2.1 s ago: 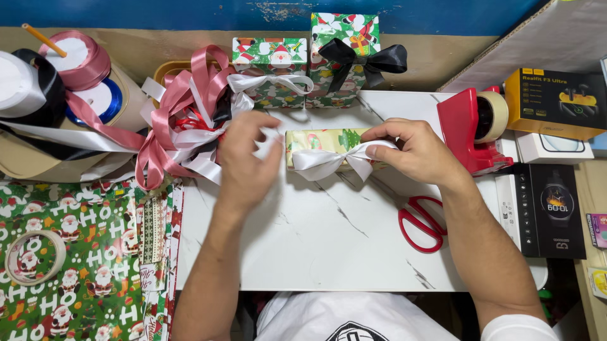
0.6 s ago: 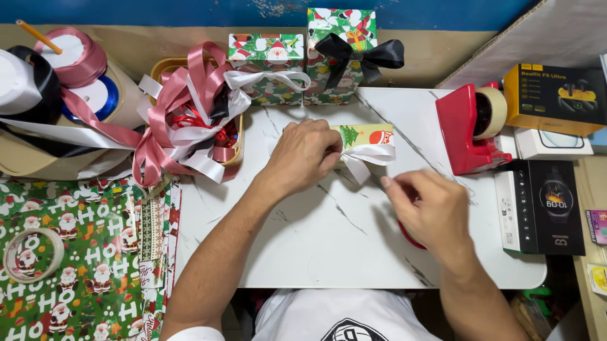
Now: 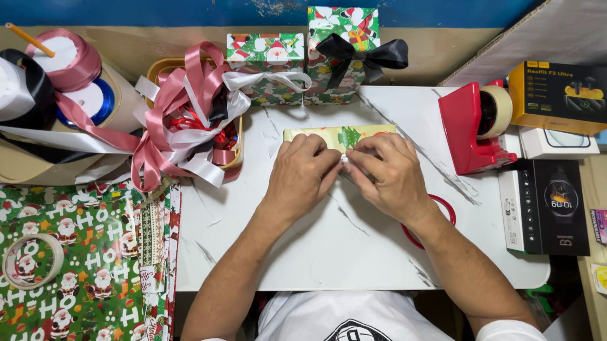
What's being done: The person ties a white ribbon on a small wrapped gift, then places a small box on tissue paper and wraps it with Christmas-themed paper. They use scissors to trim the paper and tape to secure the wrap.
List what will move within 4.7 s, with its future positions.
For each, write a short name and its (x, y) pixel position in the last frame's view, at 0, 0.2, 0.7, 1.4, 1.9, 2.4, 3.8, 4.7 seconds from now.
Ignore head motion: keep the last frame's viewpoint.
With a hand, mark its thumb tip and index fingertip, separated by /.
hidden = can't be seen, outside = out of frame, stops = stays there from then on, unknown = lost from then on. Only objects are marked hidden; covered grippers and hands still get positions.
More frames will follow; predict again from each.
white satin ribbon bow: (344, 159) (345, 160) (346, 154) (341, 152) (334, 150) stops
left hand: (337, 171)/(336, 160) (337, 166)/(336, 158) (337, 155)/(330, 150) (331, 154)/(328, 142) (256, 169)/(252, 165) (420, 240)/(417, 230) (506, 167)/(504, 152) (508, 169)/(504, 153)
right hand: (349, 169)/(350, 157) (349, 167)/(352, 155) (360, 159)/(358, 144) (359, 157)/(357, 139) (454, 177)/(451, 171) (452, 201)/(455, 197) (524, 170)/(525, 166) (529, 177)/(524, 178)

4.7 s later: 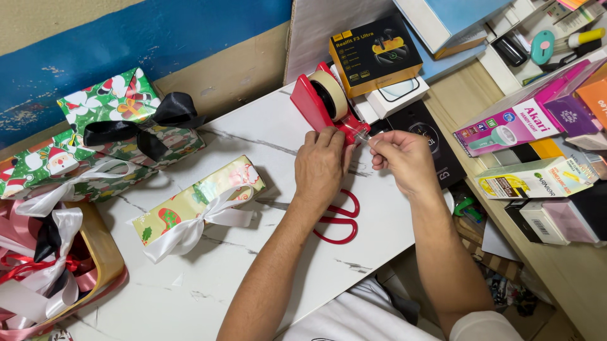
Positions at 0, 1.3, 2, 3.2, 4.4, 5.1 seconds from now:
white satin ribbon bow: (203, 217) (203, 217) (203, 217) (217, 229) stops
piece of clear tape: (363, 138) (355, 166) (277, 239) (184, 252) (178, 255) hidden
left hand: (351, 148)/(340, 136) (339, 149)/(330, 130) (268, 254)/(267, 254) (177, 272)/(170, 264) (172, 270)/(166, 266) (174, 269)/(165, 268)
right hand: (374, 142)/(372, 143) (365, 162)/(364, 161) (290, 234)/(281, 212) (191, 253)/(187, 241) (188, 257)/(182, 248) (186, 247)/(184, 236)

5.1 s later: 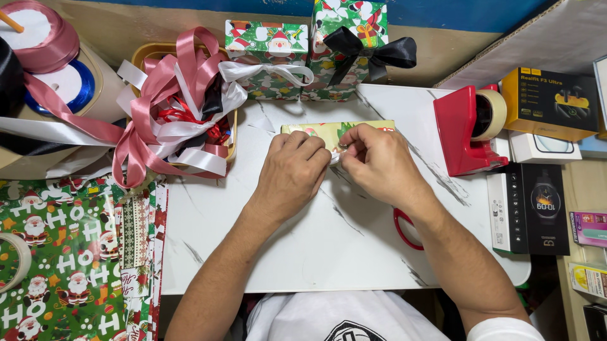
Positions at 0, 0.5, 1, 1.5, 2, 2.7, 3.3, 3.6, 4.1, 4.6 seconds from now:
white satin ribbon bow: (336, 156) (330, 161) (328, 160) (338, 156) (340, 158) (332, 161) (330, 167) (332, 163) (336, 161) (336, 167)
left hand: (327, 164)/(326, 158) (322, 164)/(319, 158) (319, 163)/(316, 158) (321, 164)/(317, 159) (319, 164)/(316, 160) (319, 168)/(316, 162) (329, 172)/(328, 163) (325, 168)/(321, 160) (324, 162)/(323, 150) (328, 177)/(331, 163)
right hand: (346, 154)/(347, 144) (340, 160)/(347, 150) (337, 161)/(342, 144) (382, 155)/(377, 127) (378, 162)/(377, 154) (349, 163)/(354, 159) (349, 170)/(352, 167) (352, 162)/(353, 161) (352, 158)/(346, 143) (350, 175)/(349, 163)

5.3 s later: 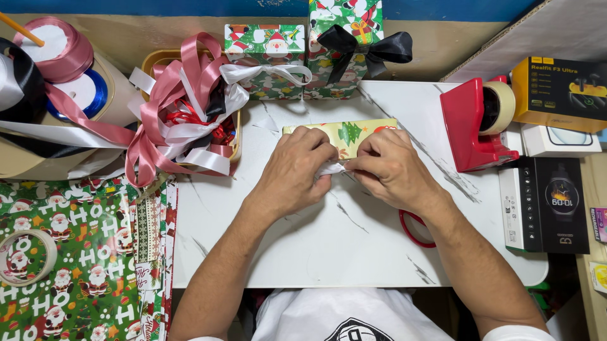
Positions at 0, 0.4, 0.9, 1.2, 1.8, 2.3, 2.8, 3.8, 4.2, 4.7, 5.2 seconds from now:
left hand: (324, 178)/(332, 156) (326, 186)/(330, 164) (329, 186)/(329, 165) (328, 187)/(329, 165) (329, 174)/(327, 166) (334, 169)/(329, 158) (334, 163)/(328, 158) stops
right hand: (354, 177)/(350, 168) (356, 177)/(354, 171) (356, 177)/(350, 173) (356, 180)/(352, 175) (359, 172)/(359, 156) (360, 161)/(364, 157) (358, 160)/(364, 157) (357, 168)/(355, 157) (350, 167)/(348, 153) (345, 166)/(344, 154) (348, 171)/(343, 151)

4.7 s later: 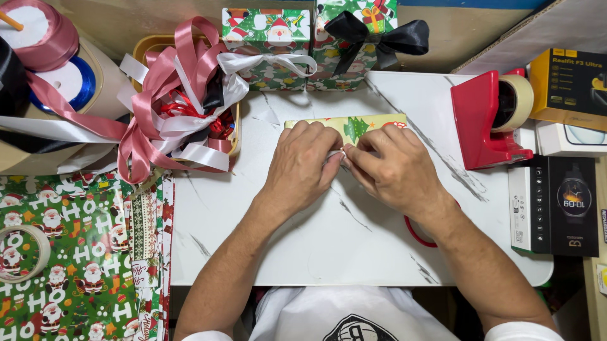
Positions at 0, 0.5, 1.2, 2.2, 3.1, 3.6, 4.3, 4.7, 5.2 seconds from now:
small gift box in yellow Christmas paper: (345, 133) (345, 134) (343, 140) (341, 150) (341, 150) (356, 144) (352, 144) stops
white satin ribbon bow: (342, 154) (345, 161) (347, 157) (341, 160) (340, 158) (358, 158) stops
left hand: (338, 158)/(333, 150) (337, 158)/(334, 153) (321, 170)/(318, 150) (298, 174)/(301, 171) (305, 193)/(301, 177) (306, 181)/(293, 168) (314, 172)/(310, 144) (322, 172)/(323, 150) (322, 170)/(315, 158)
right hand: (349, 163)/(348, 151) (352, 169)/(348, 147) (373, 170)/(386, 144) (379, 176)/(386, 175) (397, 155)/(393, 147) (369, 173)/(365, 176) (392, 156)/(399, 143) (406, 146)/(404, 134) (400, 133)/(408, 130)

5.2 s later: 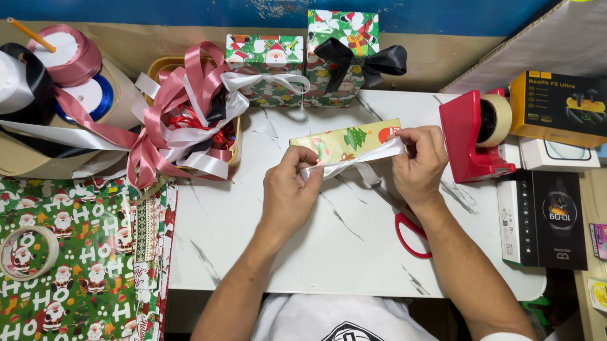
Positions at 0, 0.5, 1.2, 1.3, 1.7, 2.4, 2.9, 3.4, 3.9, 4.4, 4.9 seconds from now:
small gift box in yellow Christmas paper: (346, 144) (340, 145) (332, 148) (333, 146) (331, 145) (330, 145) (332, 146) (343, 145) (343, 140) stops
white satin ribbon bow: (351, 161) (341, 160) (337, 162) (336, 161) (335, 162) (334, 161) (332, 161) (344, 160) (346, 156) stops
left hand: (319, 169)/(313, 159) (310, 184)/(300, 179) (329, 170)/(327, 168) (332, 170)/(334, 169) (330, 167)/(334, 172) (330, 170)/(335, 173) (332, 170)/(336, 173) (300, 202)/(288, 189) (313, 180)/(318, 175) (283, 201)/(287, 187) (295, 182)/(291, 173)
right hand: (391, 137)/(398, 134) (368, 180)/(374, 175) (354, 161)/(351, 135) (353, 161)/(350, 135) (352, 160)/(350, 135) (341, 165)/(350, 136) (337, 154)/(356, 134) (386, 164)/(395, 138) (365, 183)/(366, 179) (397, 183)/(392, 184) (388, 177)/(385, 176)

